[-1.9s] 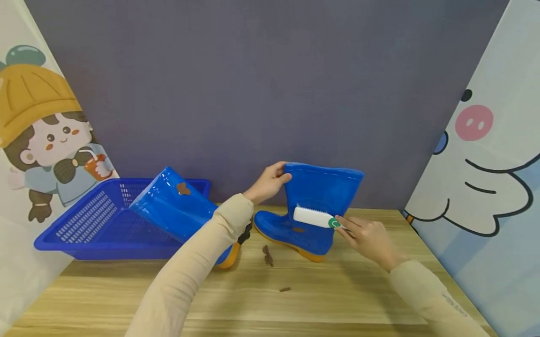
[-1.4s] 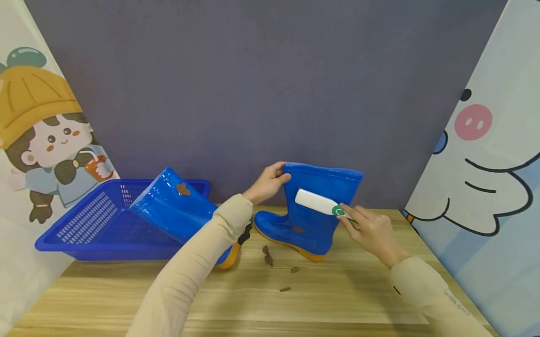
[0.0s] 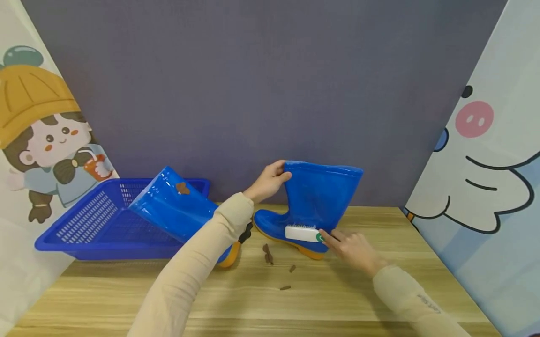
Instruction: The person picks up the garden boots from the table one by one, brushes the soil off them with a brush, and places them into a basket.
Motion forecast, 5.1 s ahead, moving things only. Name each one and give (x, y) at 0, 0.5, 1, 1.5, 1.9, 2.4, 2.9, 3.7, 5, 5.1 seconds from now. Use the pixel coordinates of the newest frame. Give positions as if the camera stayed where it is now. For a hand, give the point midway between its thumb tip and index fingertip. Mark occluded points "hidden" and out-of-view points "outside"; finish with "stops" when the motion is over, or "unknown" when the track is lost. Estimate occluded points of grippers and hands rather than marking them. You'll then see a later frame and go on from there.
white brush with green handle: (312, 236) (306, 231) (309, 220) (309, 234) (312, 223) (311, 237) (324, 232) (316, 230) (301, 234) (307, 234)
right hand: (324, 240) (321, 237) (324, 228) (322, 239) (326, 230) (324, 240) (340, 236) (329, 235) (312, 237) (317, 237)

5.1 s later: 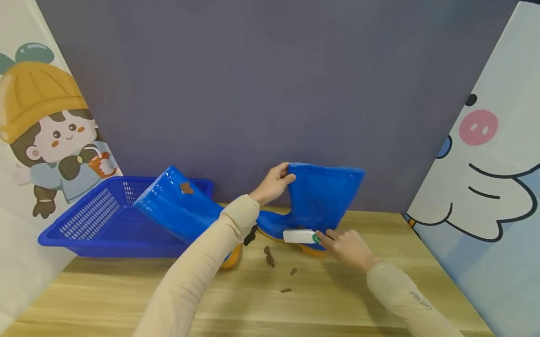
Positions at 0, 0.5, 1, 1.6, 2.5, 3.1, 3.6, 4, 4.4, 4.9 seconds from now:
white brush with green handle: (309, 237) (317, 235) (308, 232) (317, 235) (322, 235) (296, 233) (318, 236) (309, 232) (291, 236) (308, 229)
right hand: (319, 240) (330, 239) (323, 236) (332, 238) (340, 239) (313, 236) (336, 239) (326, 234) (308, 237) (321, 235)

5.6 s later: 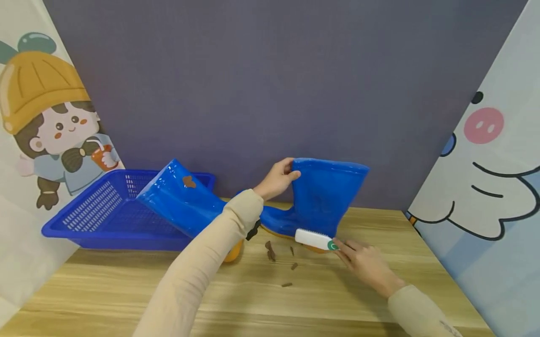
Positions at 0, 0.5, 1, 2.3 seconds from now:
blue rubber boot with yellow sole: (319, 203) (317, 202) (323, 202) (292, 157)
white brush with green handle: (323, 242) (342, 259) (350, 264) (351, 267)
left hand: (302, 166) (308, 168) (315, 163) (280, 107)
right hand: (337, 247) (359, 271) (363, 280) (365, 282)

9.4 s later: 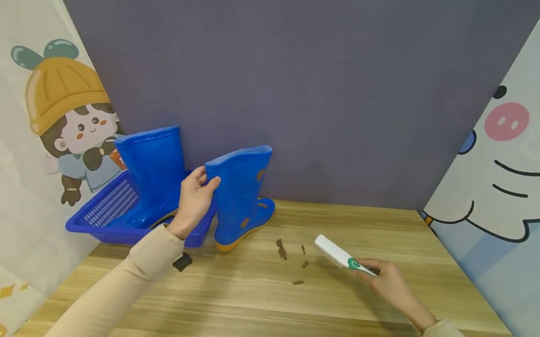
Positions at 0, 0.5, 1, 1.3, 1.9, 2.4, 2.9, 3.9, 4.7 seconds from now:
blue rubber boot with yellow sole: (239, 199) (251, 202) (231, 208) stops
white brush with green handle: (343, 257) (343, 257) (329, 254) (318, 244) (281, 202) (258, 182) (256, 188) (261, 184) (264, 203)
left hand: (217, 172) (232, 163) (194, 187) (196, 181) (197, 180) (197, 177) (198, 176) (196, 177) (193, 177)
right hand: (355, 270) (356, 269) (341, 267) (329, 255) (289, 214) (266, 193) (265, 198) (273, 189) (276, 206)

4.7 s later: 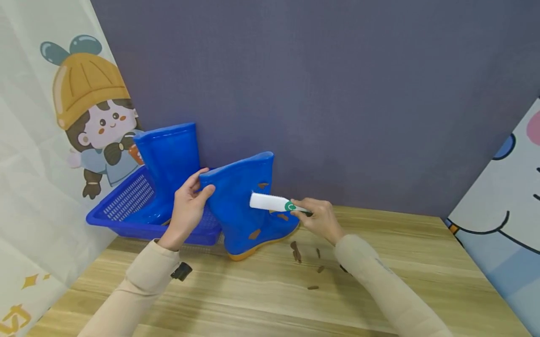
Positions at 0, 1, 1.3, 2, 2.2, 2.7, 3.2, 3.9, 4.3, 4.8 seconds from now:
white brush with green handle: (280, 204) (276, 193) (276, 197) (277, 213) (278, 196) (279, 185) (276, 210) (273, 218) (271, 229) (276, 235)
right hand: (293, 208) (288, 199) (288, 204) (290, 217) (291, 201) (292, 193) (289, 216) (283, 225) (281, 234) (288, 240)

